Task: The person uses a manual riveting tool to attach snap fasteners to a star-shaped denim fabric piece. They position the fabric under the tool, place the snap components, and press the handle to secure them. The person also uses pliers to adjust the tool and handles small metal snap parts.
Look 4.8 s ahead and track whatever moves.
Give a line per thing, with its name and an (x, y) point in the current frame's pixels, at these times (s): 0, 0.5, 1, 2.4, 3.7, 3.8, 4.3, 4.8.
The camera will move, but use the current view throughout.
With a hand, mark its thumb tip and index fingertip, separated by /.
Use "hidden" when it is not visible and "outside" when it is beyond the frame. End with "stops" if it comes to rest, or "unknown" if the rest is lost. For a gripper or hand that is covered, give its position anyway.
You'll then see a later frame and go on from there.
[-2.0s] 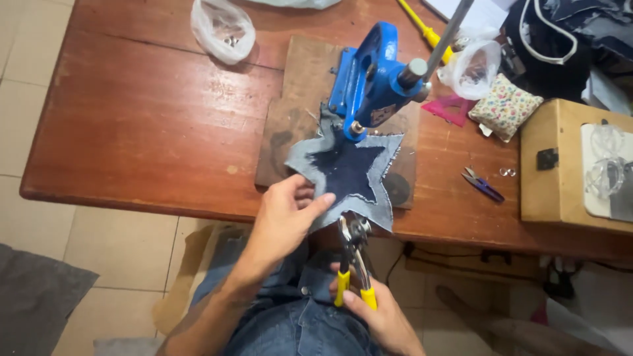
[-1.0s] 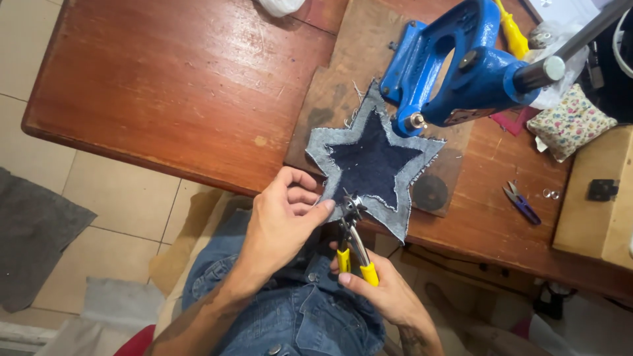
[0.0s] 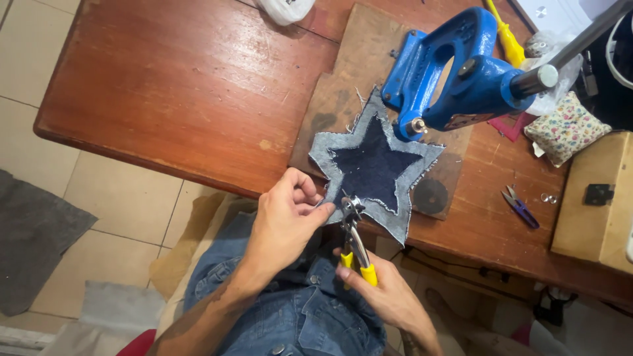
star-shaped denim piece: (374, 168) (374, 169) (374, 170) (363, 180) (360, 180) (360, 182) (365, 179) (362, 154)
yellow-handled hole punch pliers: (354, 241) (355, 242) (353, 238) (356, 255) (354, 248) (353, 249) (355, 277) (377, 284)
left hand: (330, 207)/(312, 200) (331, 206)/(311, 201) (329, 206)/(311, 201) (340, 213)/(314, 195) (338, 213)/(314, 197) (338, 213)/(313, 198) (337, 205)/(319, 185) (335, 194)/(301, 202)
right hand: (339, 271)/(333, 257) (342, 270)/(336, 260) (338, 257)/(348, 269) (343, 277)/(328, 265) (332, 267)/(332, 278) (331, 264)/(330, 276) (333, 301)/(324, 284) (359, 318)/(347, 294)

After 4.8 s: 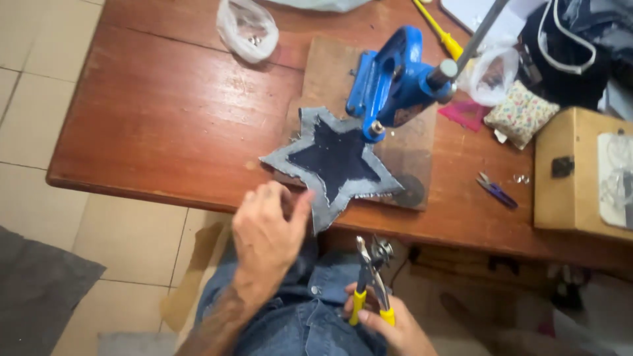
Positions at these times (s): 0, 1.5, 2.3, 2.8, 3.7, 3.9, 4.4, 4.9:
star-shaped denim piece: (334, 158) (353, 178) (352, 177) (352, 177) (336, 185) (339, 186) stops
yellow-handled hole punch pliers: (373, 280) (347, 248) (347, 247) (349, 246) (362, 257) (357, 264) (357, 261) (355, 256)
left hand: (315, 196)/(288, 210) (320, 215)/(307, 202) (319, 215)/(305, 204) (318, 215)/(304, 204) (313, 230)/(303, 216) (324, 218)/(305, 205) (335, 215)/(300, 231) (336, 217)/(299, 232)
right hand: (359, 314)/(346, 294) (338, 277)/(328, 263) (338, 274)/(331, 272) (339, 273)/(333, 275) (348, 277)/(338, 270) (343, 286)/(333, 280) (343, 283)/(333, 275) (340, 277)/(329, 277)

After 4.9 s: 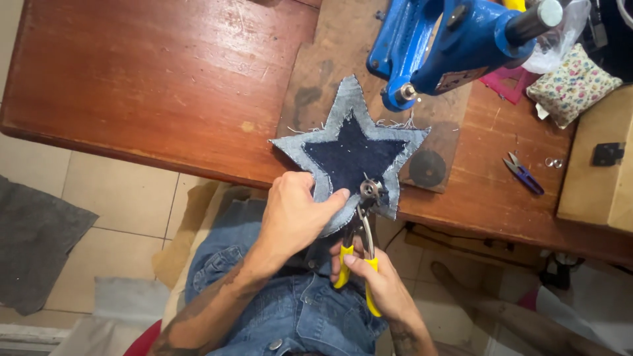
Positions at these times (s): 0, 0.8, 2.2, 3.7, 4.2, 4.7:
star-shaped denim piece: (352, 160) (352, 161) (355, 120) (371, 160) stops
yellow-handled hole punch pliers: (361, 235) (362, 232) (374, 307) (362, 232) stops
left hand: (344, 192)/(302, 207) (345, 192)/(303, 206) (361, 178)/(326, 181) (335, 197)/(340, 212) (329, 190)/(336, 207) (330, 189)/(338, 206)
right hand: (344, 257)/(331, 254) (339, 246)/(343, 271) (353, 335)/(350, 286) (352, 258)/(347, 254) (352, 254)/(348, 255) (348, 253)/(354, 261)

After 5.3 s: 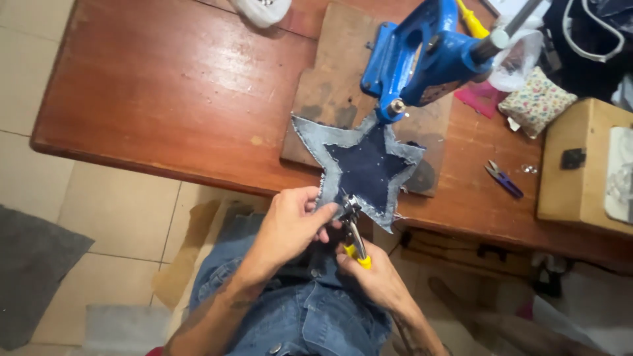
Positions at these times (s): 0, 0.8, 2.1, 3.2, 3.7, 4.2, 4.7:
star-shaped denim piece: (366, 168) (354, 173) (351, 172) (349, 161) (336, 139) (352, 145) (349, 161)
yellow-handled hole punch pliers: (355, 235) (363, 244) (361, 243) (353, 277) (355, 291) (386, 262) (373, 249)
left hand: (336, 205)/(335, 216) (341, 207)/(312, 225) (340, 207)/(314, 225) (327, 188)/(298, 200) (316, 185)/(298, 189) (342, 181)/(337, 185) (326, 200)/(322, 193)
right hand: (341, 258)/(342, 258) (349, 265)/(337, 259) (345, 264)/(337, 266) (329, 317)/(325, 280) (338, 318)/(328, 292) (373, 299)/(364, 273) (366, 280)/(354, 268)

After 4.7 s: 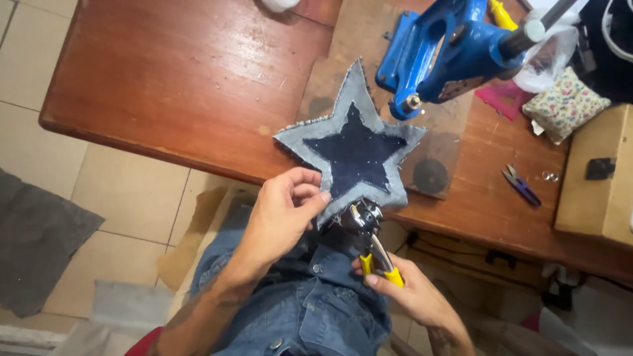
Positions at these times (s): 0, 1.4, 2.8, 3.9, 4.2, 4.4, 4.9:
star-shaped denim piece: (355, 155) (359, 156) (385, 128) stops
yellow-handled hole punch pliers: (375, 247) (362, 231) (399, 241) (407, 229) (410, 233) stops
purple thread snips: (521, 187) (521, 187) (521, 187) (479, 255) (464, 265) (463, 268) (462, 270)
left hand: (329, 195)/(325, 187) (325, 201)/(313, 194) (422, 246)/(435, 242) (413, 250)/(409, 224) (420, 254)/(414, 225) (422, 256)/(414, 230) (416, 258)/(412, 229)
right hand: (365, 279)/(354, 266) (351, 253)/(366, 268) (395, 255)/(370, 265) (493, 266)/(483, 266) (469, 265)/(464, 275) (464, 266)/(463, 280) (463, 268)/(460, 280)

